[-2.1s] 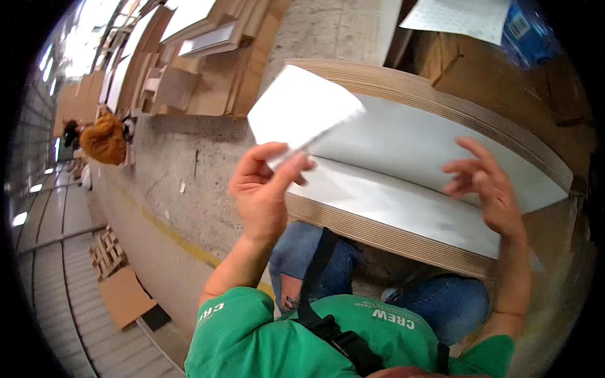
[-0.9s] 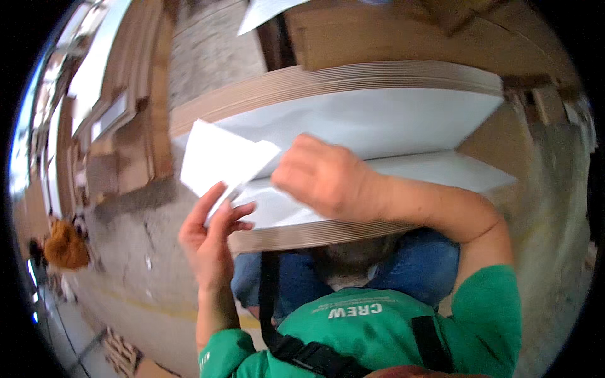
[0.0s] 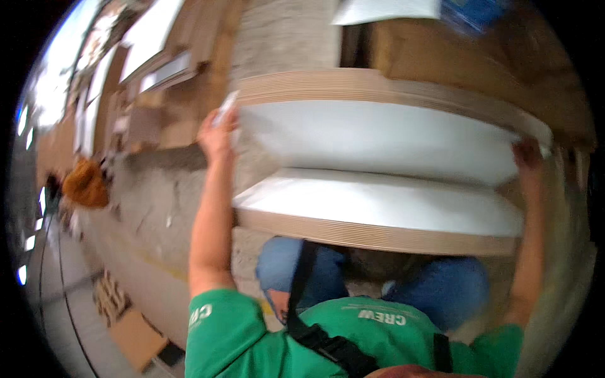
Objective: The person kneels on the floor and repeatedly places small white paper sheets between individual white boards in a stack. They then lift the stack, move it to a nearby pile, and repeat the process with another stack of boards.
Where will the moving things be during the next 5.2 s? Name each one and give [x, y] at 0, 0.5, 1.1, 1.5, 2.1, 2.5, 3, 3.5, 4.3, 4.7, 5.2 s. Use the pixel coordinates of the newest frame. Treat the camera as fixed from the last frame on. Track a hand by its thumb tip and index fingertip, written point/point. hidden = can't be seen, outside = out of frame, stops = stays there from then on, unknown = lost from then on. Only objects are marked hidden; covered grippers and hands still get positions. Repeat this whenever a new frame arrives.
partly used white sticker sheet: [227, 109] [234, 147] [240, 148] [240, 144] [246, 127] [262, 154] [288, 162] [276, 163] [271, 154] [274, 156] [288, 146]
thin white board: [378, 137] [399, 163] [397, 208] hidden hidden hidden hidden hidden hidden hidden hidden
thin white board: hidden hidden [404, 144] [397, 146] [386, 204] stops
left hand: [230, 112]/[218, 111] [211, 137]/[203, 124] [224, 112]/[217, 114] [223, 118]/[211, 117] [235, 177]/[224, 157] [291, 220]/[283, 193] [294, 174]/[326, 173] [281, 185]/[300, 180] [286, 166]/[307, 171] [298, 172]/[314, 181] [296, 160]/[314, 185]
right hand: [516, 149]/[520, 140] [534, 152]/[534, 144] [515, 143]/[522, 139] [510, 147]/[517, 134] [478, 186]/[478, 172] [339, 109]/[304, 138] [339, 193]/[323, 160] [331, 193]/[324, 178] [333, 178]/[326, 165] [334, 184]/[320, 171] [334, 201]/[326, 186]

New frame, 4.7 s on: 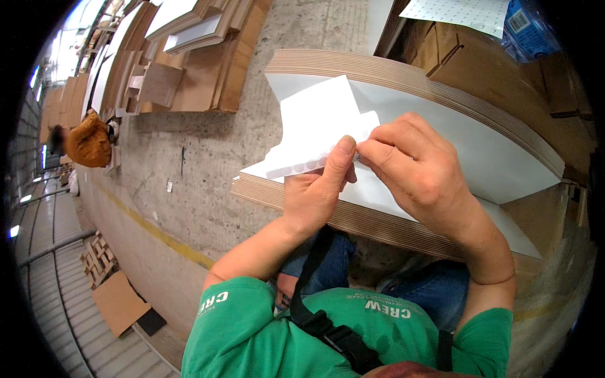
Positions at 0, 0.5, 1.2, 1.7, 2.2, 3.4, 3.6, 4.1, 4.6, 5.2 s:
partly used white sticker sheet: [320, 123] [332, 116] [320, 137] [172, 101] [230, 143] stops
thin white board: [397, 106] [397, 106] [397, 106] [397, 106] [397, 106] [445, 155] [438, 161] [424, 188] [419, 193] hidden
thin white board: hidden hidden hidden hidden hidden [474, 135] [474, 135] [474, 135] [464, 144] [415, 184]
left hand: [345, 144]/[355, 157] [340, 132]/[352, 161] [294, 118]/[316, 130] [216, 77]/[219, 85] [258, 75]/[257, 83] [243, 87]/[243, 79] [248, 77]/[249, 76] [261, 66]/[259, 81] [251, 89]/[251, 98] [380, 15]/[382, 24]
right hand: [377, 163]/[371, 146] [372, 180]/[369, 164] [455, 127]/[439, 125] [517, 166]/[519, 163] [529, 170]/[530, 172] [550, 182]/[554, 179] [541, 179]/[547, 172] [534, 163]/[541, 162] [549, 180]/[550, 179] [492, 170]/[493, 164]

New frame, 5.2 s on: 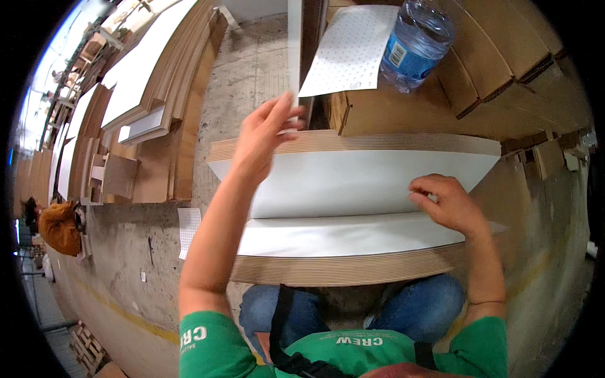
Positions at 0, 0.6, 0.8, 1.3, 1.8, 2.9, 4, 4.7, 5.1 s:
full white sheet of number 7 stickers: [350, 50] [296, 144] [302, 162] [298, 190] [302, 187] [293, 182] [154, 158] [204, 186] [199, 193]
thin white board: [345, 181] [345, 181] [345, 181] [345, 181] [345, 181] [345, 181] [345, 181] [354, 181] [358, 232]
left hand: [285, 103]/[292, 107] [280, 215]/[257, 190] [305, 230]/[287, 199] [313, 238]/[309, 216] [304, 234]/[300, 207] [313, 228]/[312, 206] [170, 167]/[160, 164] [198, 170]/[189, 165] [189, 180]/[178, 171]
right hand: [416, 197]/[417, 191] [333, 200]/[335, 142] [340, 199]/[344, 142] [336, 230]/[326, 209] [337, 221]/[334, 209] [344, 220]/[335, 197] [465, 164]/[467, 160] [473, 159]/[473, 156] [475, 161]/[477, 154]

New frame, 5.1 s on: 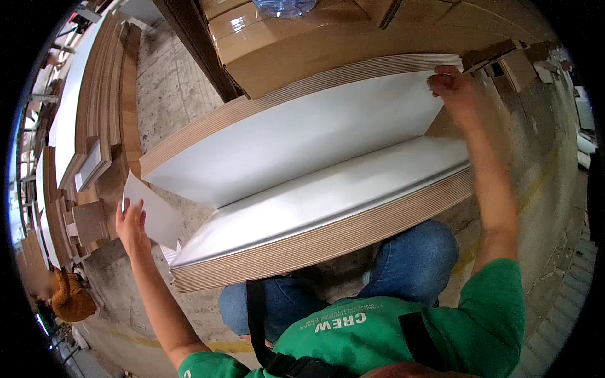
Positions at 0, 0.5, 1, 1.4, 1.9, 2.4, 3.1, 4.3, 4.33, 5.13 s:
full white sheet of number 7 stickers: [151, 210] [156, 195] [153, 200] [149, 191] [147, 213] [199, 251] [183, 266] [150, 207] [151, 206] [155, 219]
thin white board: [302, 134] [304, 136] [323, 193] [323, 193] hidden hidden hidden hidden hidden hidden
thin white board: hidden hidden [302, 134] [307, 135] [322, 195] [322, 195] [322, 195] [322, 195] [322, 195] hidden
thin white board: hidden hidden hidden hidden [297, 132] [297, 132] [297, 132] [297, 132] [297, 132] [321, 194]
left hand: [136, 202]/[127, 196] [143, 178]/[135, 180] [136, 190]/[131, 187] [142, 185]/[132, 184] [153, 234]/[141, 233] [200, 267]/[189, 267] [208, 261]/[199, 241] [138, 186]/[135, 189] [137, 187]/[134, 188] [130, 197]/[131, 192]
right hand: [434, 81]/[435, 73] [435, 82]/[443, 85] [430, 83]/[434, 75] [438, 76]/[446, 78] [338, 134]/[332, 123] [202, 206]/[212, 209] [214, 264]/[206, 257] [424, 79]/[427, 76] [423, 79]/[428, 76] [431, 72]/[434, 67]

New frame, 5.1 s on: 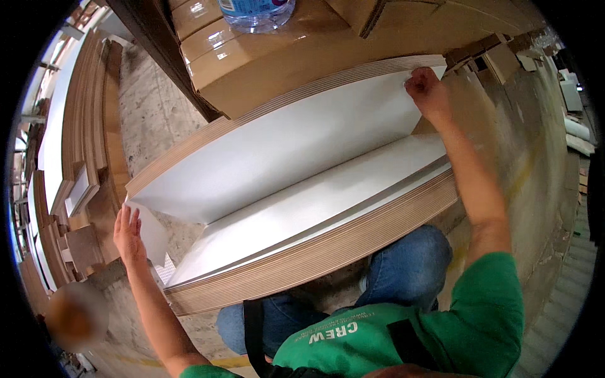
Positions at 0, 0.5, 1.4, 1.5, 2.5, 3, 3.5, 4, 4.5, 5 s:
full white sheet of number 7 stickers: [149, 232] [142, 220] [143, 223] [144, 229] [185, 249] [192, 246] [200, 237] [188, 254] [206, 234] [139, 205]
thin white board: [307, 203] [326, 221] hidden hidden hidden hidden hidden hidden hidden hidden
thin white board: [288, 144] [307, 200] [314, 203] [314, 203] hidden hidden hidden hidden hidden hidden
thin white board: hidden [289, 142] [285, 144] [291, 151] [235, 255] stops
left hand: [125, 210]/[126, 206] [128, 203]/[122, 200] [131, 207]/[125, 204] [132, 216]/[124, 209] [196, 269]/[210, 237] [182, 248]/[213, 228] [180, 241]/[215, 226] [190, 244]/[216, 237] [186, 234]/[220, 233] [163, 194]/[156, 190]
right hand: [411, 81]/[415, 75] [426, 78]/[436, 78] [429, 75]/[437, 79] [434, 74]/[439, 76] [188, 203]/[188, 225] [217, 233]/[204, 218] [223, 222]/[208, 210] [219, 249]/[211, 242] [226, 251]/[220, 245] [342, 101]/[337, 105]

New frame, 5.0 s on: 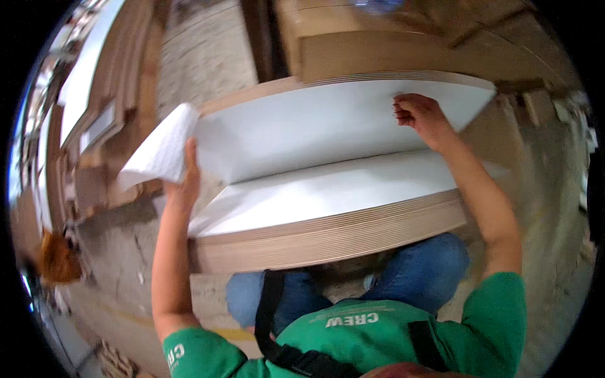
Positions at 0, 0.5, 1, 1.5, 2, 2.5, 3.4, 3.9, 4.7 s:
full white sheet of number 7 stickers: [163, 149] [163, 153] [148, 164] [173, 150] [159, 159] [179, 142] [173, 138] [178, 136] [241, 168]
thin white board: [321, 125] [321, 125] [335, 136] [348, 185] [348, 185] hidden hidden hidden hidden
thin white board: hidden hidden hidden [341, 120] [341, 129] [349, 183] hidden hidden hidden
thin white board: hidden hidden hidden hidden hidden [343, 119] [349, 182] [349, 182] hidden
thin white board: hidden hidden hidden hidden hidden hidden [345, 116] [349, 118] [316, 195]
left hand: [194, 144]/[185, 138] [195, 143]/[178, 127] [176, 146]/[176, 140] [202, 141]/[189, 126] [190, 139]/[188, 137] [211, 135]/[195, 123] [200, 131]/[197, 131] [214, 126]/[201, 115] [237, 173]/[271, 169]
right hand: [402, 101]/[395, 103] [429, 100]/[437, 99] [461, 89]/[462, 85] [437, 92]/[446, 91] [472, 91]/[473, 90] [443, 91]/[449, 88] [448, 91]/[455, 85] [455, 90]/[465, 87] [361, 158]/[345, 140]

